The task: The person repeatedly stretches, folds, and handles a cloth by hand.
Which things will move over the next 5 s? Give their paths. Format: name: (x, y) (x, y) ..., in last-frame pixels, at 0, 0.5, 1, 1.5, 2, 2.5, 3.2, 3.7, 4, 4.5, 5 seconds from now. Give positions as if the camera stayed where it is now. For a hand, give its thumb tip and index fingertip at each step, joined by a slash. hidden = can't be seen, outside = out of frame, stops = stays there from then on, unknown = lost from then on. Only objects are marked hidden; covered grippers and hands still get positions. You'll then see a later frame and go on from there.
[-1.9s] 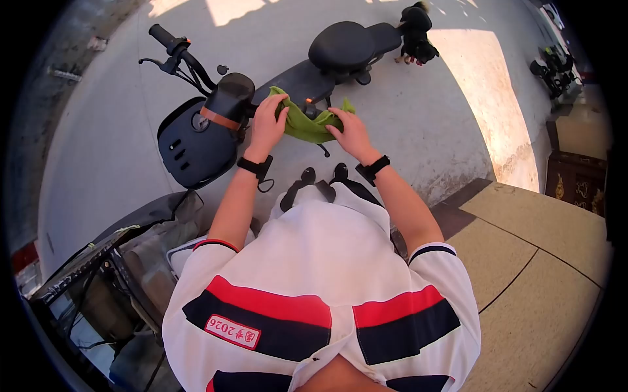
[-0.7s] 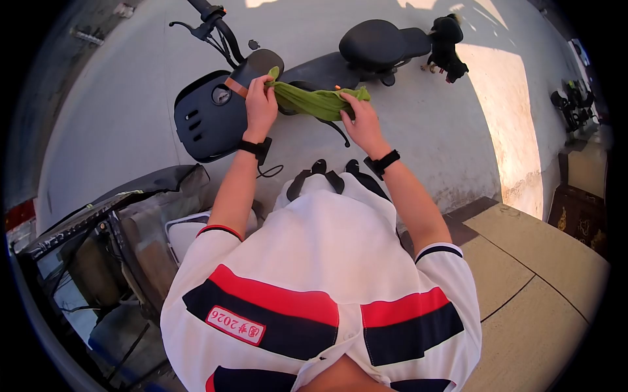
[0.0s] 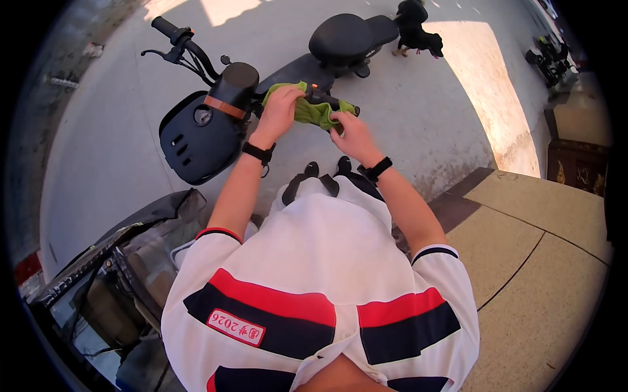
green cloth: (313, 113) (288, 115) (300, 122) (313, 129) (308, 130) (298, 122) (340, 130) (340, 131) (317, 118) (296, 107) (297, 103)
left hand: (293, 101)/(302, 92) (254, 107)/(255, 98) (277, 103)/(277, 93) (294, 111)/(295, 104) (292, 111)/(292, 104) (281, 100)/(281, 93) (321, 124)/(324, 117) (318, 131)/(320, 119) (271, 116)/(264, 103) (282, 103)/(276, 83) (279, 108)/(266, 93)
right hand: (331, 130)/(333, 120) (316, 122)/(318, 113) (320, 131)/(320, 118) (333, 138)/(330, 128) (330, 137)/(325, 123) (321, 135)/(314, 116) (361, 125)/(361, 114) (355, 117)/(354, 103) (345, 113)/(345, 100) (306, 114)/(309, 85) (304, 115)/(311, 81)

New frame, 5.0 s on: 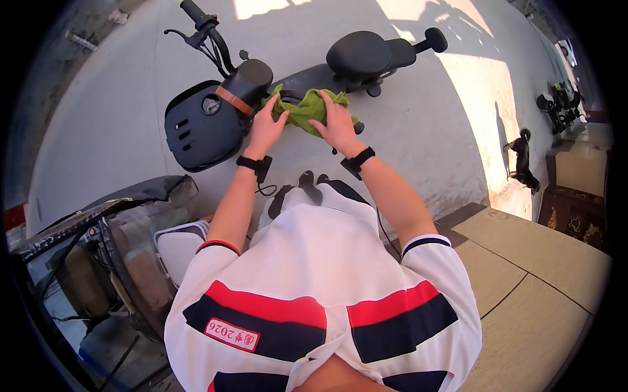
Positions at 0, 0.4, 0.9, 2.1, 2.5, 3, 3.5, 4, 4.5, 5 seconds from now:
green cloth: (305, 111) (307, 111) (302, 111) (302, 105) (304, 103) (310, 110) (321, 114) (284, 102) (268, 101) (298, 105)
left hand: (287, 112)/(277, 95) (288, 117)/(281, 99) (265, 103)/(257, 84) (279, 96)/(281, 84) (283, 106)/(286, 94) (281, 83)/(289, 77) (295, 97)/(300, 87) (242, 92)/(243, 85) (235, 97)/(237, 82) (274, 98)/(278, 83)
right hand: (310, 123)/(323, 92) (311, 124)/(325, 93) (326, 123)/(329, 108) (310, 123)/(332, 97) (309, 123)/(331, 94) (343, 127)/(345, 119) (350, 131)/(357, 119) (312, 114)/(314, 97) (292, 113)/(294, 95) (324, 117)/(330, 109)

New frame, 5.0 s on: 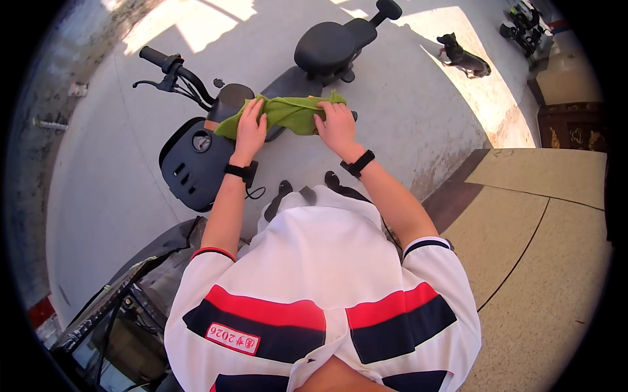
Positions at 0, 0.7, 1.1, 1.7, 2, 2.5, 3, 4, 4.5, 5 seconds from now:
green cloth: (289, 114) (321, 117) (326, 118) (324, 122) (306, 135) (281, 148) (316, 146) (346, 124) (327, 123) (321, 117)
left hand: (263, 114)/(261, 99) (297, 114)/(296, 98) (310, 126)/(311, 108) (306, 137)/(306, 122) (282, 146)/(280, 134) (247, 170)/(242, 166) (282, 146)/(279, 140) (315, 137)/(311, 134) (282, 137)/(278, 135) (306, 118)/(298, 113)
right hand: (317, 117)/(320, 107) (351, 122)/(354, 114) (347, 123)/(348, 111) (344, 128)/(341, 118) (325, 137)/(322, 128) (308, 135)/(307, 121) (344, 147)/(344, 135) (368, 105)/(365, 98) (340, 99)/(333, 93) (326, 107)/(307, 97)

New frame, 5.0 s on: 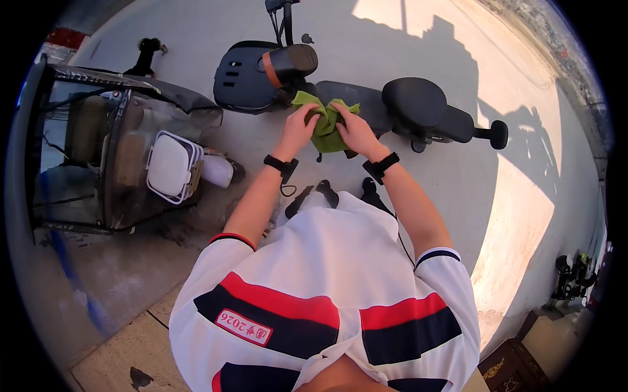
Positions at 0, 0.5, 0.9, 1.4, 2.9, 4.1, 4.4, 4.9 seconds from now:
left hand: (316, 115)/(315, 106) (323, 130)/(316, 118) (318, 127)/(306, 109) (315, 129)/(308, 107) (315, 145)/(314, 125) (305, 142)/(291, 125) (309, 124)/(302, 99) (325, 108)/(327, 90)
right hand: (339, 124)/(334, 103) (339, 124)/(327, 106) (338, 127)/(325, 109) (333, 125)/(323, 98) (337, 131)/(332, 104) (329, 128)/(321, 106) (324, 121)/(322, 96) (336, 130)/(334, 110)

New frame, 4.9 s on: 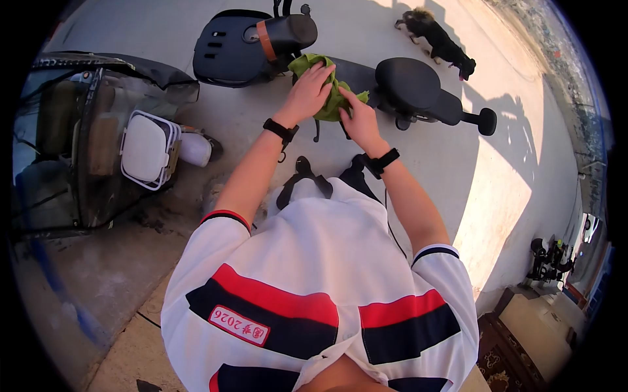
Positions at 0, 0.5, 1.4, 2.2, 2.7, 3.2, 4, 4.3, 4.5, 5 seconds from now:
green cloth: (331, 96) (330, 100) (443, 116) (495, 150) (489, 188) (457, 179) (312, 137) (309, 127) (315, 120) (321, 102)
left hand: (330, 86)/(333, 66) (323, 80)/(325, 66) (432, 116)/(428, 110) (491, 122)/(490, 118) (485, 163)/(485, 159) (437, 156)/(434, 152) (257, 131)/(253, 131) (259, 121)/(253, 123) (266, 106)/(261, 107) (314, 78)/(326, 62)
right hand: (340, 110)/(340, 88) (346, 119)/(346, 101) (463, 118)/(463, 114) (497, 173)/(498, 171) (495, 207)/(496, 206) (474, 191)/(476, 192) (358, 128)/(366, 121) (341, 124)/(345, 101) (344, 120)/(347, 97) (333, 112)/(346, 88)

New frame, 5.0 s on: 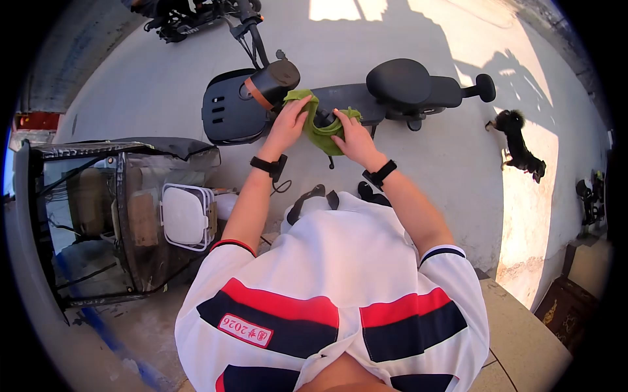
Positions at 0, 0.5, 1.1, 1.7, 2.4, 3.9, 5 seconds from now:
green cloth: (320, 132) (338, 135) (328, 135) (333, 138) (309, 121) (343, 136) (297, 103)
left hand: (306, 113)/(310, 96) (335, 130)/(345, 118) (315, 123)/(317, 101) (313, 122)/(323, 103) (301, 102)/(303, 93) (329, 122)/(338, 113) (274, 81)/(275, 63)
right hand: (335, 137)/(337, 111) (357, 150)/(362, 136) (345, 153)/(351, 133) (353, 148)/(359, 135) (327, 126)/(332, 118) (369, 160)/(373, 150) (311, 119)/(329, 104)

